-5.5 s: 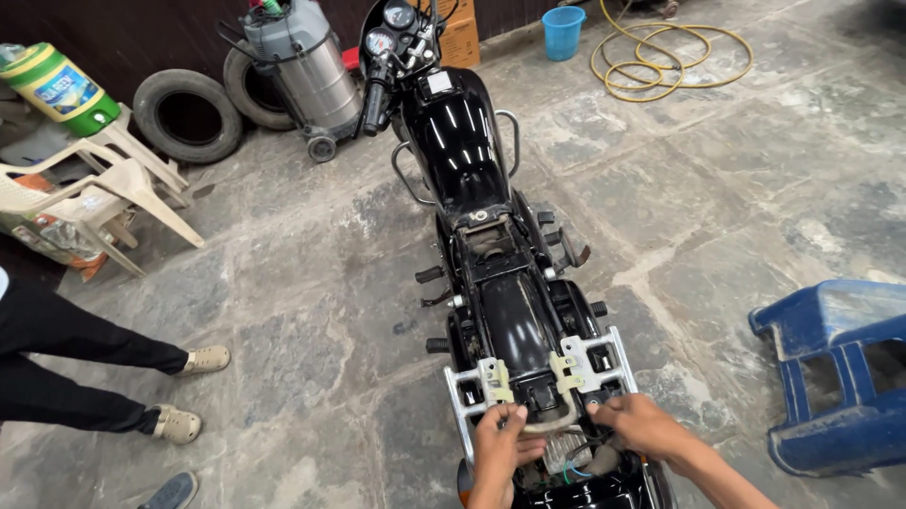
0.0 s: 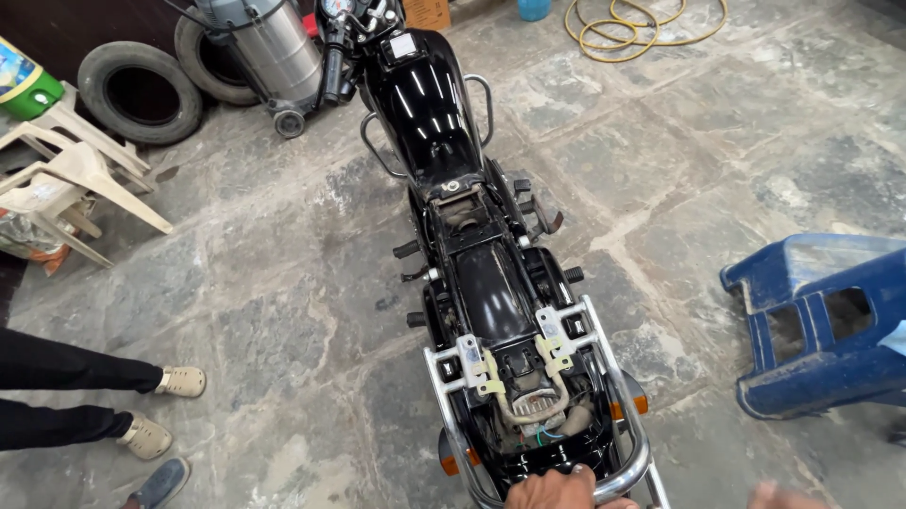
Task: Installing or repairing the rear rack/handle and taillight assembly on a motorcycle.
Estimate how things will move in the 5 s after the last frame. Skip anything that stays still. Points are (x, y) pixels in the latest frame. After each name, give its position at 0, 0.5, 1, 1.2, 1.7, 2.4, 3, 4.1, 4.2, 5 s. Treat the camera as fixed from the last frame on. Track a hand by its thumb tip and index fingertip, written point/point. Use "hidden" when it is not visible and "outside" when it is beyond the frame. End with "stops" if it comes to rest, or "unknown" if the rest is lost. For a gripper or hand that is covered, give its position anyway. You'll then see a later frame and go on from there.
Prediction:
chrome rear rack: (623, 400) (622, 398) (623, 395) (623, 396) (627, 397) (627, 402) (629, 401) (625, 399) (624, 398) (616, 380)
U-shaped metal bracket with yellowish tabs: (532, 414) (532, 414) (532, 414) (532, 414) (532, 414) (532, 414) (540, 421) (546, 425) stops
handful of metal bolts: hidden (569, 314) (549, 310) (547, 308) (555, 321) (569, 355) hidden hidden (547, 368) (495, 380)
left hand: (627, 501)/(576, 491) (598, 485)/(579, 491) (600, 486)/(587, 487) (604, 485)/(587, 489) (600, 493)/(592, 503) (595, 496)/(592, 500) (614, 500)/(595, 497) outside/(594, 508) outside (596, 492)/(601, 498)
right hand: (782, 461)/(752, 478) (569, 313)/(568, 310) (544, 310)/(548, 313) (535, 310)/(550, 312) (548, 330)/(565, 330) (564, 360)/(572, 351) (562, 374)/(568, 363) (543, 356)/(567, 376) (538, 358)/(546, 381) (493, 386)/(488, 381)

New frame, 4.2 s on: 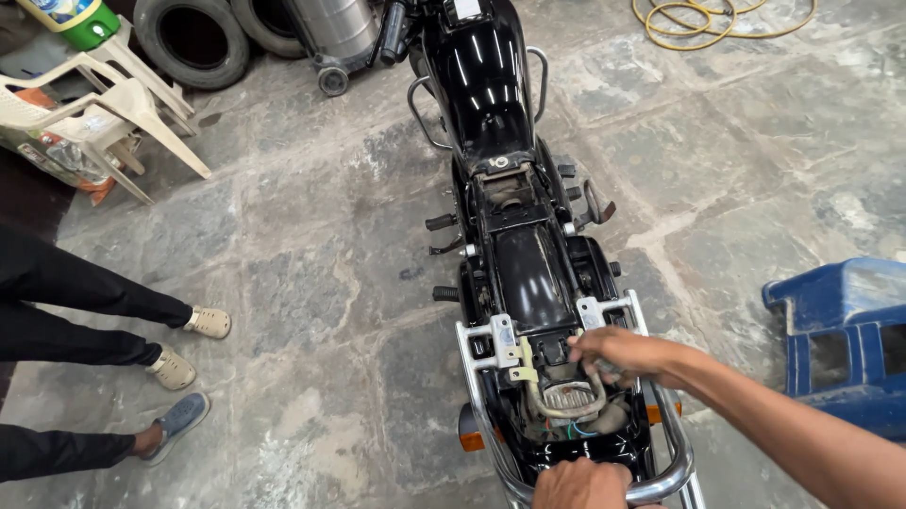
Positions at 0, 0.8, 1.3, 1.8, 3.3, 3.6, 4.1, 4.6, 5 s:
chrome rear rack: (662, 396) (657, 376) (670, 421) (671, 428) (677, 448) (682, 440) (684, 461) (675, 451) (675, 446)
handful of metal bolts: (580, 353) (523, 357) (561, 334) (564, 352) (600, 373) hidden hidden hidden hidden
left hand: outside/(613, 502) (618, 485)/(621, 492) (618, 486)/(619, 491) (619, 493)/(622, 490) (502, 347)/(502, 368) (501, 345)/(497, 366) (530, 411)/(521, 377) (517, 398)/(514, 383) (518, 393)/(511, 382)
right hand: (572, 341)/(577, 366) (520, 363)/(514, 357) (560, 326)/(555, 316) (551, 339)/(550, 338) (573, 338)/(590, 363) (604, 328)/(612, 357) (556, 412)/(559, 391) (536, 398)/(527, 372) (535, 393)/(528, 375)

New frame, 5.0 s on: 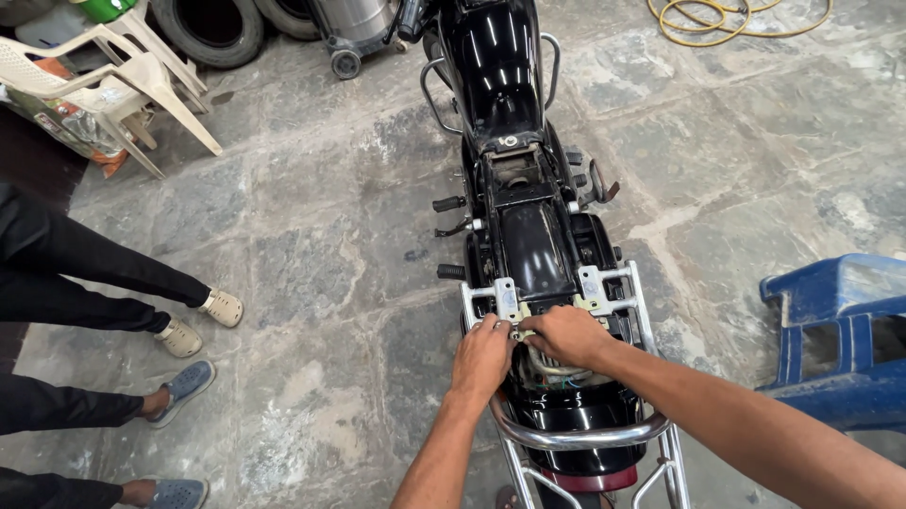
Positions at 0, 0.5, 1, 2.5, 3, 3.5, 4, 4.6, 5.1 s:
chrome rear rack: (654, 389) (654, 386) (657, 384) (650, 354) (650, 354) (650, 354) (650, 354) (649, 361) (651, 352)
left hand: (512, 342)/(506, 332) (510, 339)/(505, 330) (514, 343)/(512, 329) (504, 332)/(511, 326) (508, 329)/(512, 329) (515, 332)/(518, 325) (515, 333)/(511, 325) (501, 317)/(494, 295) (503, 312)/(493, 293)
right hand: (528, 342)/(522, 327) (532, 352)/(549, 338) (552, 372)/(564, 370) (525, 341)/(529, 326) (522, 340)/(526, 324) (525, 339)/(525, 320) (525, 341)/(526, 325) (589, 306)/(603, 288) (585, 307)/(600, 288)

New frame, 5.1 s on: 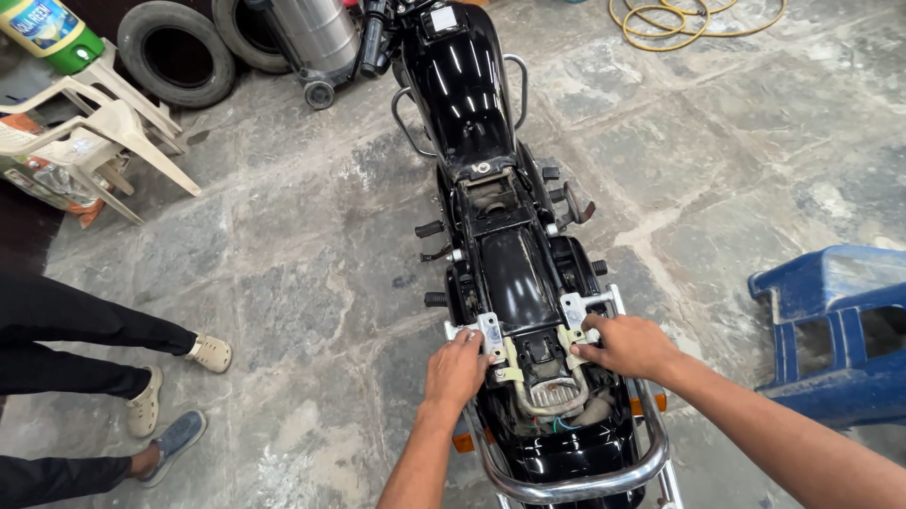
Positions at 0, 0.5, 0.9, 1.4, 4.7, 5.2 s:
left hand: (490, 358)/(478, 337) (487, 340)/(484, 308) (485, 333)/(492, 310) (484, 335)/(492, 313) unknown
right hand: (574, 349)/(589, 325) (581, 324)/(586, 305) (581, 308)/(577, 290) (545, 313)/(536, 312) (489, 324)/(500, 315) (477, 327)/(497, 309)

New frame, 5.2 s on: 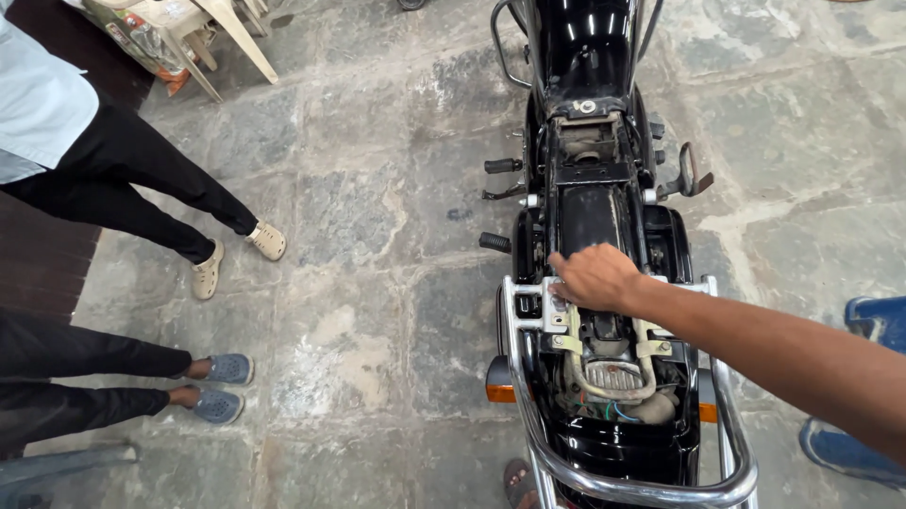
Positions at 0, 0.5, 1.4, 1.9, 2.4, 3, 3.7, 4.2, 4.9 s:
handful of metal bolts: hidden hidden (637, 306) (715, 309) (681, 270) (653, 277) hidden hidden hidden
single metal bolt: hidden hidden (577, 278) (558, 291) (558, 298) stops
right hand: (545, 287)/(571, 272) (545, 292)/(557, 287) (636, 279)/(609, 285) (712, 289)/(691, 284) (681, 239)/(666, 271) (650, 274)/(650, 272) (639, 286)/(652, 276) (626, 271)/(661, 295) (635, 286)/(670, 293)

